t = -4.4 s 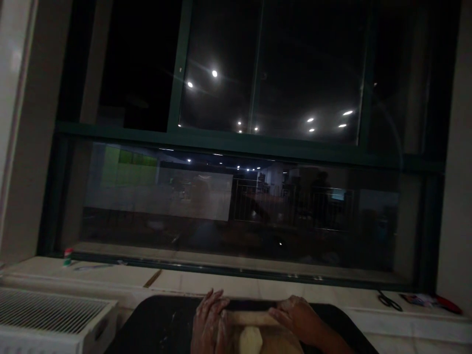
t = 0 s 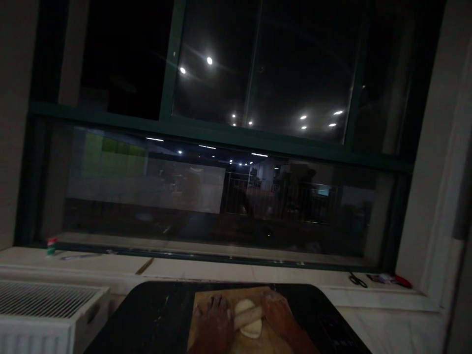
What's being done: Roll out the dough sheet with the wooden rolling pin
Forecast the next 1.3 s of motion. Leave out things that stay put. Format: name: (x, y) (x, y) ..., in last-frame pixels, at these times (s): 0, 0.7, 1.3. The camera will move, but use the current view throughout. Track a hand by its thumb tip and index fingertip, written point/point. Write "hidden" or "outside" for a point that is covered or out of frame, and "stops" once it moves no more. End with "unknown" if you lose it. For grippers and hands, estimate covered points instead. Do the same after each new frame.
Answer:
wooden rolling pin: (248, 317) (248, 312) (251, 333)
right hand: (268, 305)/(260, 303) (265, 291)/(259, 287) (272, 335)/(265, 318)

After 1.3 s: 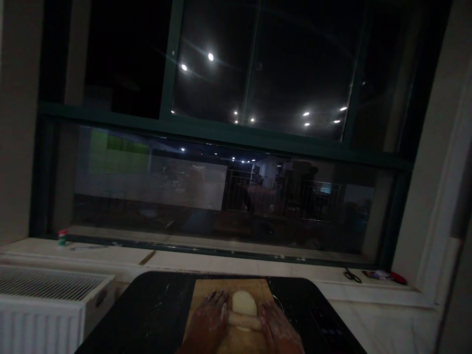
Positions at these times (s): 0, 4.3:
wooden rolling pin: (244, 321) (246, 341)
pale piece of dough: (244, 308) (239, 317)
left hand: (219, 311)/(229, 304) (221, 325)/(229, 306)

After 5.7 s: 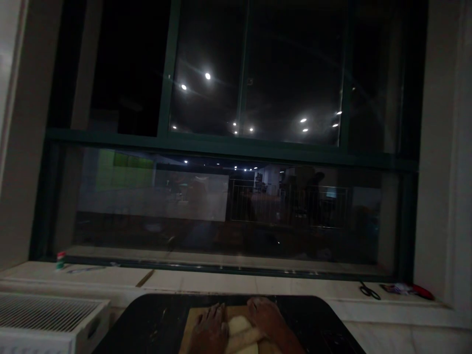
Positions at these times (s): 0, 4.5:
wooden rolling pin: (244, 339) (254, 343)
left hand: (220, 331)/(227, 314) (221, 337)/(234, 320)
right hand: (257, 311)/(248, 306) (274, 318)/(269, 314)

